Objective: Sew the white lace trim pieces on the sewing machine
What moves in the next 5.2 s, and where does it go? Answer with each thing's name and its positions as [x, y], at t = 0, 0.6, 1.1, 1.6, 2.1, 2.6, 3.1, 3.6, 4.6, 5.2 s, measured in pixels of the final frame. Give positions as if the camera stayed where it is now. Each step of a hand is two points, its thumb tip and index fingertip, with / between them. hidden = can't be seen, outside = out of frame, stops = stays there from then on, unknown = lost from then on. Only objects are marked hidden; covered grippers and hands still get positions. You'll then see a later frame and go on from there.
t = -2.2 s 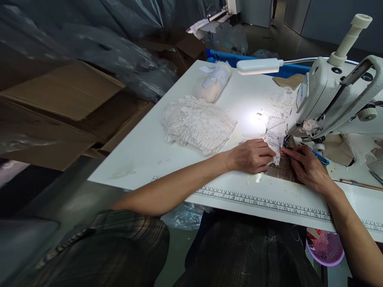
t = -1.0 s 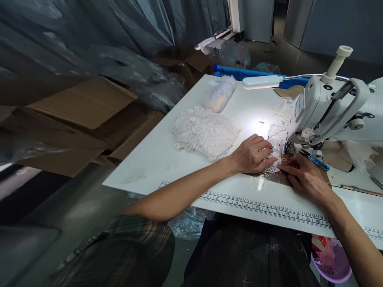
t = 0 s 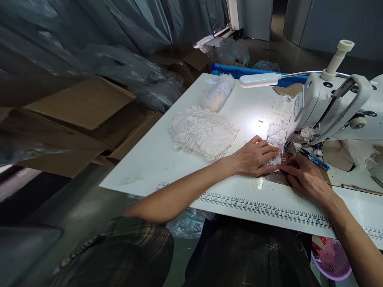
white lace trim piece: [273, 156] [274, 154] [276, 149] [276, 147] [276, 145] [276, 143] [277, 144] [276, 139] [275, 137] [277, 140]
left hand: [277, 169]/[278, 155] [276, 163]/[279, 156] [279, 158]/[283, 154] [280, 157]/[283, 154] [280, 157]/[284, 154] [280, 156]/[281, 156] [280, 157]/[282, 156] [283, 153]/[284, 150] [279, 144]/[278, 148] [282, 154]/[281, 157]
right hand: [288, 171]/[275, 166] [288, 171]/[276, 166] [290, 169]/[278, 163] [291, 168]/[279, 163] [291, 168]/[279, 163] [291, 167]/[280, 162] [290, 167]/[279, 160] [290, 164]/[283, 153] [286, 166]/[280, 155] [289, 167]/[281, 160]

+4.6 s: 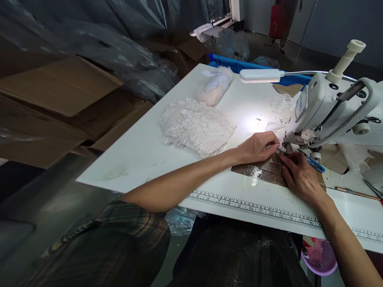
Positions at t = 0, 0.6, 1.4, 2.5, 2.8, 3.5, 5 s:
white lace trim piece: [274, 137] [275, 140] [276, 141] [274, 134] [274, 134] [274, 150] [275, 138]
blue-handled scissors: [315, 163] [315, 163] hidden [288, 151] [288, 151] hidden [319, 165]
left hand: [277, 144]/[275, 148] [279, 155]/[278, 158] [279, 156]/[280, 154] [279, 151]/[281, 138] [278, 152]/[281, 137] [279, 145]/[278, 147] [276, 154]/[276, 158]
right hand: [283, 167]/[277, 155] [286, 168]/[277, 161] [308, 160]/[306, 164] [283, 150]/[287, 157] [281, 149]/[286, 153] [302, 161]/[299, 157] [287, 167]/[279, 160]

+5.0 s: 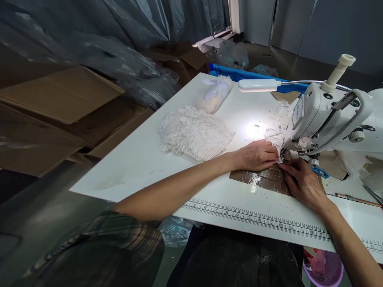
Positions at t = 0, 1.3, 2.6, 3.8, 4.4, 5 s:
white lace trim piece: [274, 143] [271, 144] [271, 135] [271, 142] stops
white lace trim piece: hidden hidden hidden hidden [228, 150] [249, 177]
left hand: [276, 160]/[275, 164] [273, 165]/[271, 165] [273, 165]/[277, 157] [280, 121]/[274, 119] [242, 155]/[241, 148] [250, 161]/[251, 154]
right hand: [286, 174]/[278, 166] [287, 171]/[278, 161] [296, 158]/[292, 158] [290, 167]/[287, 161] stops

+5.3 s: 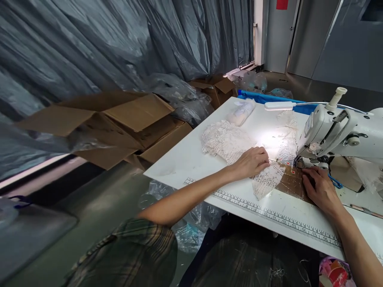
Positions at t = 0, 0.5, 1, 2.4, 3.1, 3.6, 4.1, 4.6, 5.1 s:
white lace trim piece: [267, 179] [277, 194] [277, 174] [279, 172] [283, 172] stops
left hand: [268, 162]/[265, 164] [290, 182]/[288, 179] [279, 153]/[279, 155] [286, 177]/[287, 178] [283, 175]/[288, 176] [286, 174]/[283, 178] [286, 179]/[286, 180] [286, 174]/[282, 179] [285, 176]/[287, 180]
right hand: [303, 175]/[299, 170] [289, 195]/[282, 183] [296, 164]/[294, 173] [294, 177]/[289, 175] [299, 176]/[290, 169] [304, 173]/[295, 165] [295, 177]/[289, 168] [301, 176]/[293, 168] [301, 179]/[291, 169]

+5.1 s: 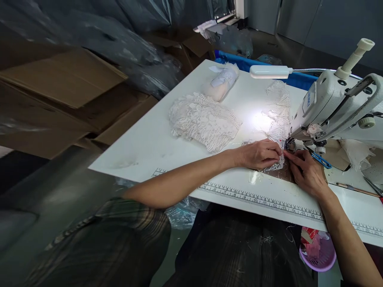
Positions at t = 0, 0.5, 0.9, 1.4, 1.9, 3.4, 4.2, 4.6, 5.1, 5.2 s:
white lace trim piece: [273, 155] [273, 154] [274, 154] [274, 153] [274, 150] [275, 147] [276, 142] [277, 139] [278, 137] [278, 135]
left hand: [276, 160]/[278, 164] [277, 159]/[278, 163] [276, 159]/[278, 163] [276, 160]/[280, 163] [278, 156]/[278, 157] [280, 157]/[279, 155] [281, 151]/[284, 152] [280, 152]/[285, 152] [281, 151]/[282, 151] [282, 150]/[281, 153]
right hand: [292, 162]/[282, 152] [292, 164]/[281, 155] [299, 159]/[289, 153] [294, 167]/[280, 159] [292, 168]/[279, 162] [290, 168]/[279, 162] [289, 166]/[279, 158] stops

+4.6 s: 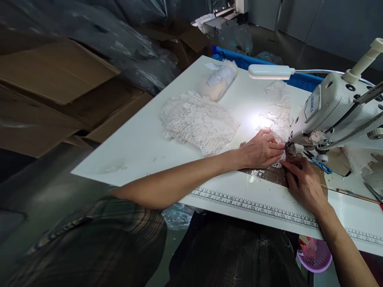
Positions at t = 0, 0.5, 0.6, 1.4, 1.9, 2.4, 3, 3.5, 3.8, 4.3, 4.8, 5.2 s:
white lace trim piece: [277, 142] [278, 140] [278, 138] [276, 133] [275, 131] [276, 133] stops
left hand: [280, 156]/[284, 155] [281, 155]/[281, 155] [281, 154]/[281, 156] [282, 149]/[281, 150] [283, 146]/[282, 145] [281, 152]/[282, 153] [282, 152]/[281, 154] [283, 150]/[280, 153] [283, 153]/[277, 155] [281, 156]/[280, 157] stops
right hand: [289, 170]/[279, 163] [290, 169]/[280, 162] [290, 170]/[280, 162] [288, 166]/[281, 155] [300, 162]/[296, 153] [299, 157]/[293, 152] [300, 157]/[293, 150] [300, 157]/[293, 150] [291, 163]/[282, 155] [306, 155]/[297, 154] [305, 158]/[295, 154] [296, 162]/[286, 156]

